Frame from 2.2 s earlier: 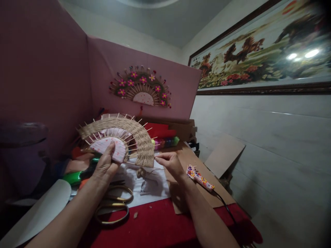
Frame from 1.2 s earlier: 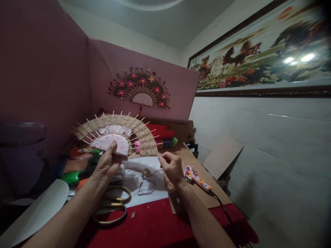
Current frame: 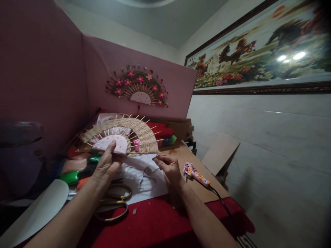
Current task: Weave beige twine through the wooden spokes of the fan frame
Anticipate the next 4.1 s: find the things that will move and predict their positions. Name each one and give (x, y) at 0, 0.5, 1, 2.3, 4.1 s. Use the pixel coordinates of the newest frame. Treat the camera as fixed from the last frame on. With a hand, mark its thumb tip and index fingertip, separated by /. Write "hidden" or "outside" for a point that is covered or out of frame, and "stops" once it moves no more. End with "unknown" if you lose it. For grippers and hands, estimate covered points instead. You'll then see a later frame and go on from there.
woven twine fan frame with wooden spokes: (120, 134) (124, 137) (125, 138) (130, 147) (133, 155)
small ball of beige twine: (147, 170) (161, 174) (166, 180) (166, 180) (171, 178)
left hand: (116, 142)/(116, 136) (118, 142)/(117, 136) (117, 141)/(118, 135) (122, 146)/(126, 143) (122, 150)/(129, 147)
right hand: (156, 160)/(154, 162) (163, 154)/(161, 156) stops

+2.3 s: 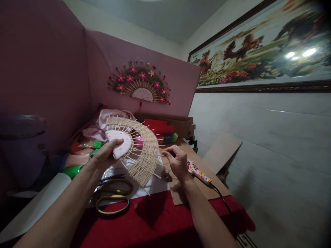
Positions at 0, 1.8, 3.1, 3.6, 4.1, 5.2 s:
woven twine fan frame with wooden spokes: (132, 143) (135, 151) (132, 159) (135, 157) (138, 155) (141, 109)
small ball of beige twine: (167, 176) (172, 175) (176, 177) (170, 169) hidden (149, 174)
left hand: (124, 142)/(127, 139) (123, 146)/(130, 143) (120, 152)/(127, 151) unknown
right hand: (164, 151)/(165, 154) (165, 150)/(165, 152) (168, 149)/(168, 152) (165, 150)/(166, 152) (163, 152)/(163, 147) (150, 161)/(150, 160)

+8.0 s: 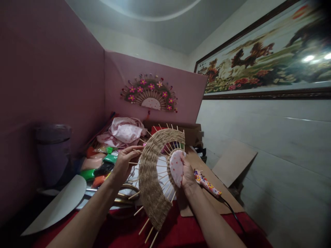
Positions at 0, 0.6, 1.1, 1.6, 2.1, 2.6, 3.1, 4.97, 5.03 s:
woven twine fan frame with wooden spokes: (162, 165) (166, 161) (165, 161) (167, 159) (169, 158) (173, 154) (174, 152) hidden (181, 150)
left hand: (142, 152)/(144, 148) (144, 152)/(146, 152) (143, 153)/(144, 154) (144, 154)/(145, 155) (145, 152)/(145, 163) (141, 148)/(147, 157) (147, 156)/(150, 157) (148, 153)/(153, 163) (151, 156)/(152, 167)
right hand: (180, 154)/(177, 155) (186, 152)/(183, 153) (185, 152)/(182, 153) unknown

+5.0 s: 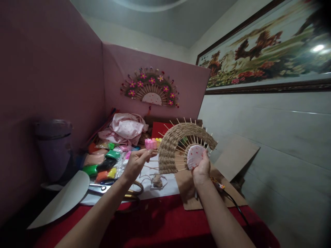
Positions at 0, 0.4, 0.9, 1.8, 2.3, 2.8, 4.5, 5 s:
woven twine fan frame with wooden spokes: (183, 145) (185, 144) (186, 142) (189, 142) (192, 142) (194, 141) (196, 141) (197, 142)
left hand: (153, 150)/(154, 161) (157, 158)/(160, 156) (155, 157)/(157, 153) (158, 155)/(160, 160) (156, 151)/(158, 164) (160, 158)/(160, 165) (159, 163)/(162, 165) (163, 161)/(162, 163)
right hand: (205, 150)/(199, 149) (207, 150)/(200, 148) (198, 146)/(195, 146) (203, 147)/(199, 147) unknown

